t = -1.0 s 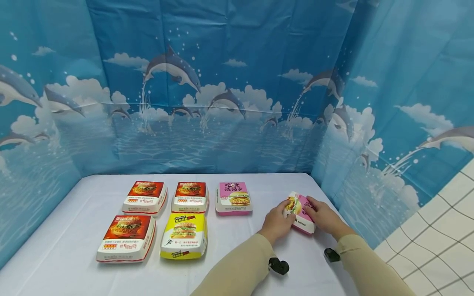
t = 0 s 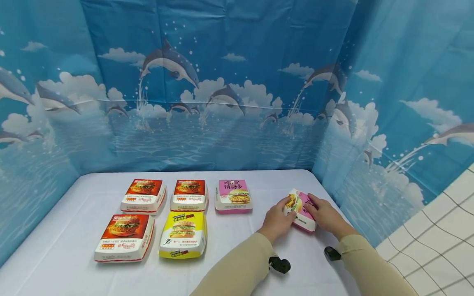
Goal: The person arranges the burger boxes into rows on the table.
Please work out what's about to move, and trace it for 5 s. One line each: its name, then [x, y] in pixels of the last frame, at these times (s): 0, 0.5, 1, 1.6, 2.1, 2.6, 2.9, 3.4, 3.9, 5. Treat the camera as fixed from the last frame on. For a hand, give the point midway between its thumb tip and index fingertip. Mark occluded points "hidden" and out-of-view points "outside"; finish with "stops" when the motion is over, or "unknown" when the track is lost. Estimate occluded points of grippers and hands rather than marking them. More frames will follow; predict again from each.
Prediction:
pink burger box: [302, 210] [302, 208] [303, 208] [299, 207] [292, 208] [282, 214] [272, 219] [259, 225] [251, 229] [249, 233]
left hand: [301, 203] [301, 203] [302, 203] [298, 201] [291, 203] [280, 210] [271, 215] [258, 221] [250, 225] [248, 222]
right hand: [313, 200] [314, 200] [315, 200] [311, 197] [303, 197] [292, 203] [282, 207] [269, 213] [261, 217] [259, 225]

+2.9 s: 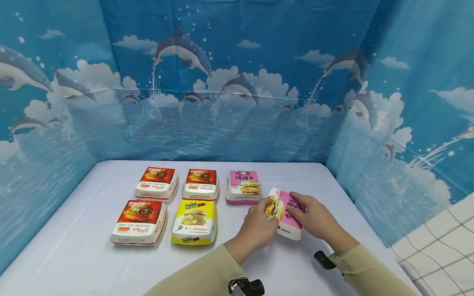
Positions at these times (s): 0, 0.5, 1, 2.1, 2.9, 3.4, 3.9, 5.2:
pink burger box: [284, 212] [270, 218] [261, 221] [259, 225] [258, 228] [259, 228] [258, 227] [254, 223]
left hand: [282, 208] [269, 214] [261, 218] [259, 215] [257, 215] [259, 217] [257, 218] [255, 216]
right hand: [294, 201] [281, 206] [271, 210] [270, 218] stops

